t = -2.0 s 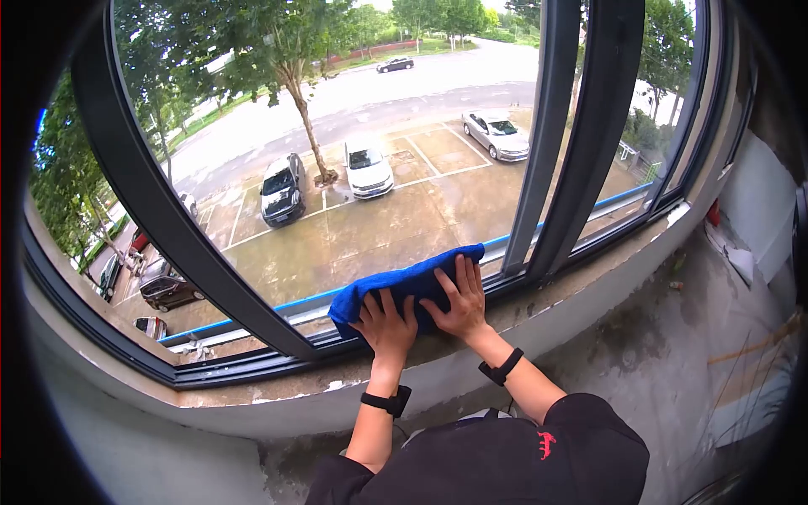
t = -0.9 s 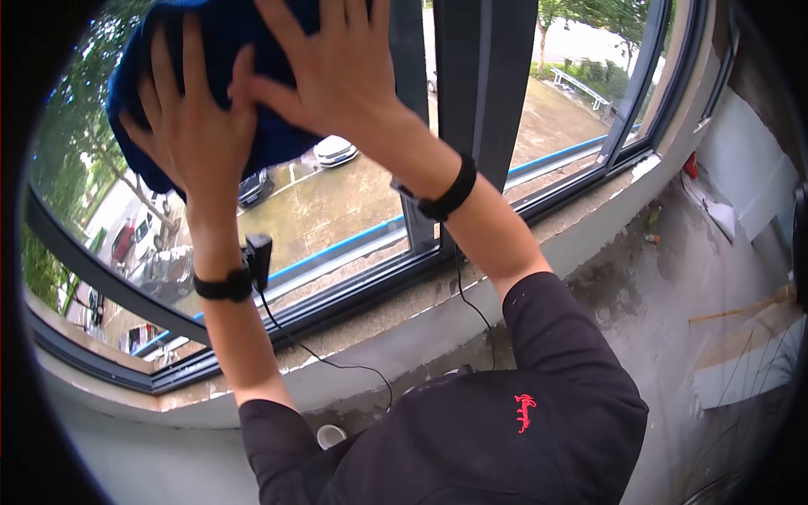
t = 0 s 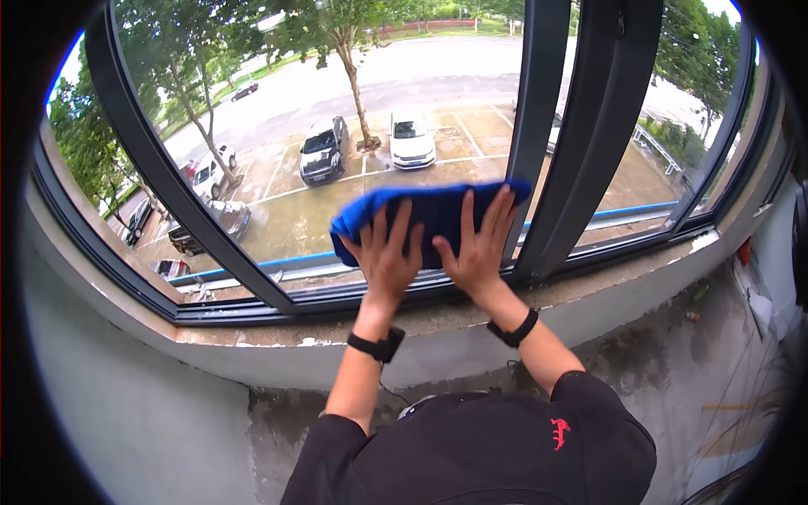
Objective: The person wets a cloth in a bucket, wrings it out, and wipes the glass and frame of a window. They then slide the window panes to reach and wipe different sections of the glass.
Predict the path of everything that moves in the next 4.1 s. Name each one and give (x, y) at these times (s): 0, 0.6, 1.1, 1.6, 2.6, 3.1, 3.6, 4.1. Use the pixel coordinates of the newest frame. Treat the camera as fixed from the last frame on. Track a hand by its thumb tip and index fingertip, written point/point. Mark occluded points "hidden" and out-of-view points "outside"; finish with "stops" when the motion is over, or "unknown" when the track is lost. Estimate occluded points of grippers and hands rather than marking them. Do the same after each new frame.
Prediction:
blue cloth: (429, 220) (377, 172) (399, 271) (330, 162) (317, 285) (308, 318) (293, 316) (318, 313)
dark-framed sliding window pane: (341, 126) (341, 126) (341, 126) (341, 126) (341, 126) (288, 147) (276, 152) (250, 176)
left hand: (417, 228)/(405, 202) (370, 124)/(332, 89) (396, 277)/(372, 264) (307, 104)/(269, 73) (313, 301)/(300, 288) (258, 271)/(197, 262) (237, 270)/(205, 262) (203, 276)/(184, 269)
right hand: (433, 239)/(469, 191) (392, 127)/(397, 72) (407, 279)/(405, 256) (320, 94)/(308, 43) (349, 290)/(342, 277) (327, 300)/(306, 293) (310, 291)/(291, 286) (334, 291)/(328, 278)

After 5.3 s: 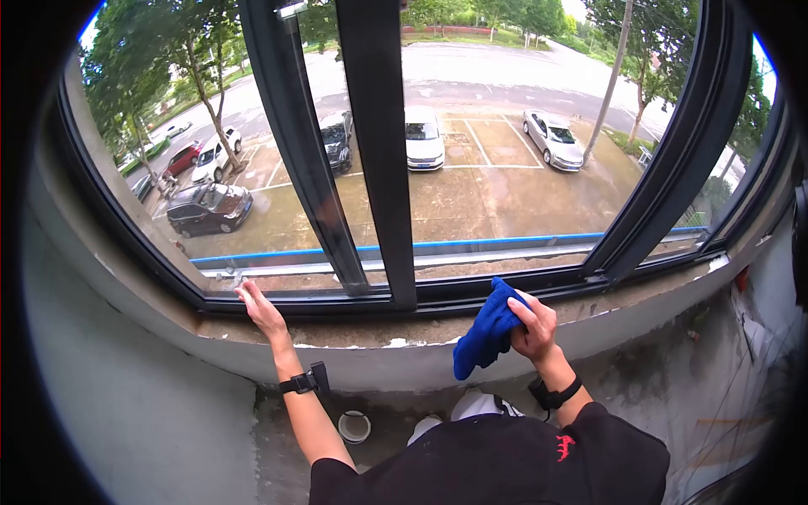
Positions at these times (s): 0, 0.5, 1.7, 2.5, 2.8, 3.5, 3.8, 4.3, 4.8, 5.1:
blue cloth: (489, 328) (482, 329) (429, 368) (556, 188) (544, 162) (539, 222) (591, 190) (642, 125) (567, 223) (565, 235)
dark-framed sliding window pane: (234, 158) (204, 150) (235, 152) stops
left hand: (245, 284)/(238, 284) (242, 280)/(226, 286) (395, 380)/(401, 358) (490, 200)/(456, 167) (517, 179)/(494, 176) (549, 228)/(533, 201) (594, 197)/(576, 164) (641, 119)/(626, 75) (563, 226)/(541, 203) (564, 239)/(553, 214)
right hand: (511, 312)/(510, 299) (507, 316)/(502, 300) (473, 383)/(477, 364) (612, 190)/(630, 180) (570, 163)/(608, 149) (549, 244)/(577, 227) (593, 206)/(621, 186) (637, 128)/(662, 102) (566, 232)/(575, 215) (566, 247)/(575, 231)

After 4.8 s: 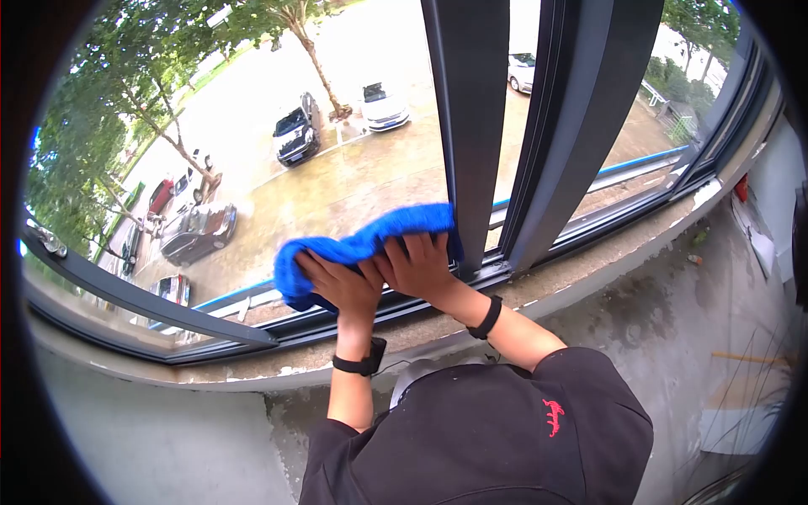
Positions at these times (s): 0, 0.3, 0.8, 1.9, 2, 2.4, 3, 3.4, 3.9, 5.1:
blue cloth: (366, 250) (375, 261) (392, 254) (345, 267) (310, 277) (272, 301) (304, 290) (248, 210) (284, 282) (170, 233)
left hand: (365, 252)/(307, 247) (379, 264)/(327, 255) (405, 257)/(348, 246) (344, 287)/(294, 266) (304, 293)/(257, 278) (264, 310)/(235, 300) (300, 295)/(271, 288) (242, 216)/(193, 202) (273, 294)/(243, 280) (163, 225)/(120, 219)
right hand: (374, 258)/(380, 233) (392, 268)/(396, 247) (412, 260)/(414, 239) (364, 268)/(373, 246) (334, 282)/(330, 260) (287, 306)/(283, 292) (314, 302)/(318, 282) (279, 228)/(271, 182) (319, 298)/(306, 276) (193, 234)/(168, 204)

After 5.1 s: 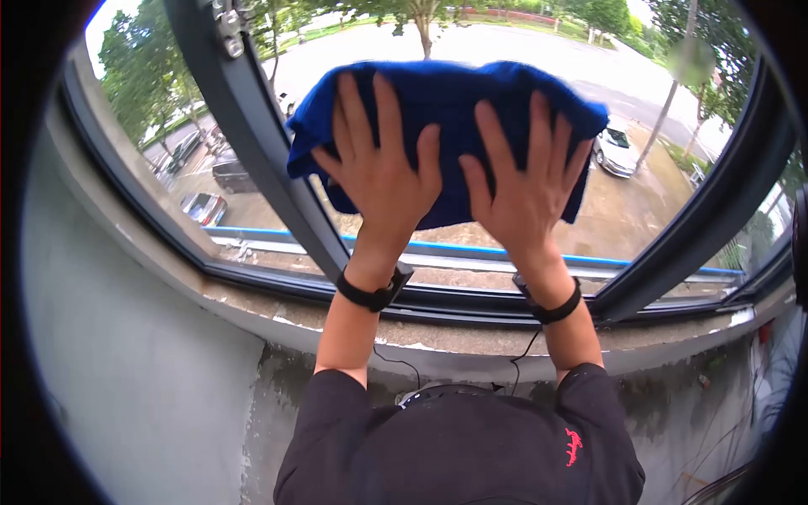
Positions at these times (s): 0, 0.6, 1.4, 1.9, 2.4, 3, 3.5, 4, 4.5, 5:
blue cloth: (448, 139) (496, 246) (510, 232) (583, 97) (550, 265) (697, 99) (569, 251) (654, 149) (675, 93) (538, 267)
left hand: (434, 124)/(382, 78) (474, 236)/(439, 201) (491, 234)/(461, 196) (577, 59)/outside (548, 267)/(539, 238) unknown
right hand: (469, 157)/(476, 112) (496, 258)/(505, 236) (519, 253)/(532, 226) (591, 97)/(620, 41) (555, 272)/(575, 252) (707, 90)/(737, 60) (574, 260)/(595, 238) (657, 157)/(692, 120) (687, 99)/(718, 64) (544, 277)/(562, 256)

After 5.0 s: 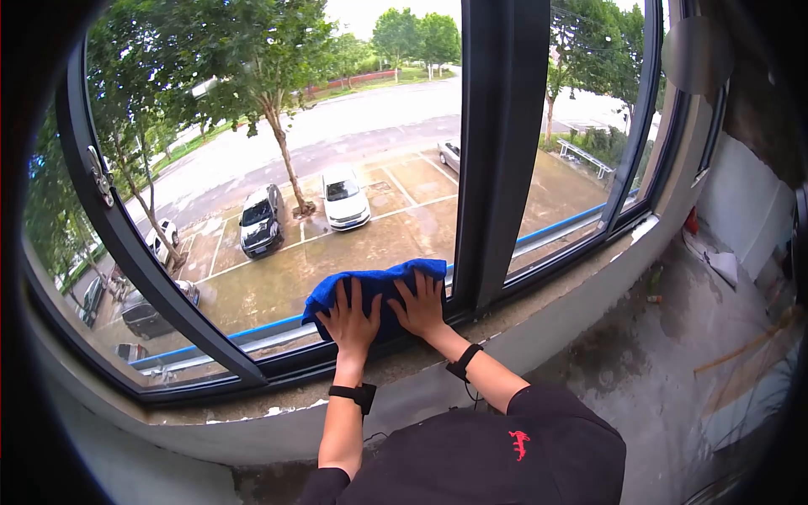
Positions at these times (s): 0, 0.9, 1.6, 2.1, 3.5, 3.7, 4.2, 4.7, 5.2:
blue cloth: (376, 293) (301, 152) (320, 295) (197, 128) (214, 93) (229, 58) (373, 290) (364, 136) (390, 173)
left hand: (375, 296)/(348, 277) (301, 111)/(265, 73) (317, 303)/(280, 289) (180, 53)/(153, 23) (210, 63)/(174, 35) (229, 32)/(191, 5) (378, 296)/(355, 270) (389, 174)/(362, 132) (187, 295)/(155, 314)
right hand: (387, 300)/(392, 276) (322, 128)/(330, 79) (334, 302)/(327, 280) (207, 53)/outside (227, 77)/(231, 30) (250, 41)/outside (383, 294)/(393, 275) (390, 135)/(409, 94) (397, 34)/outside

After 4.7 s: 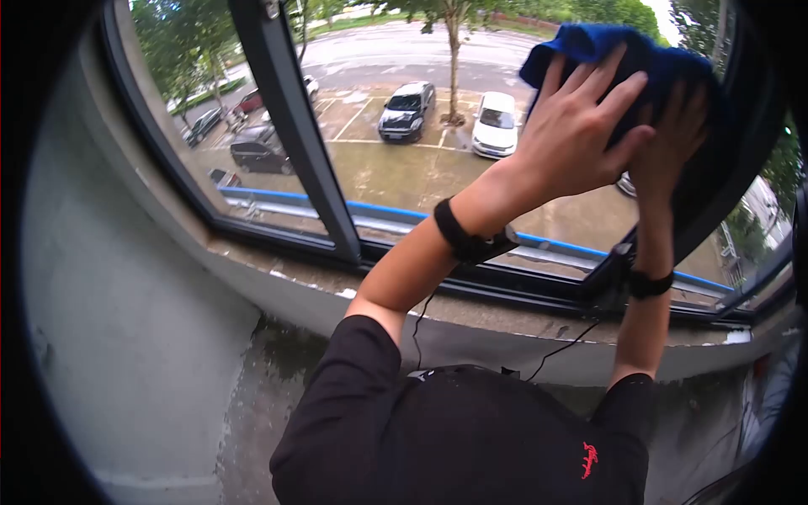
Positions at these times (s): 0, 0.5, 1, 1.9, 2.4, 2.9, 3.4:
blue cloth: (625, 82) (629, 135) (627, 181) (602, 305) (615, 322) (604, 321) (604, 342)
dark-framed sliding window pane: (208, 114) (222, 99) (271, 128) (422, 172) (427, 168) (453, 172) (490, 177)
left hand: (645, 138)/(640, 79) (326, 142)/(274, 149) (349, 144)/(316, 164) (383, 206)/(372, 182) (235, 158)/(271, 150) (246, 166)/(289, 160) (270, 167)/(316, 150)

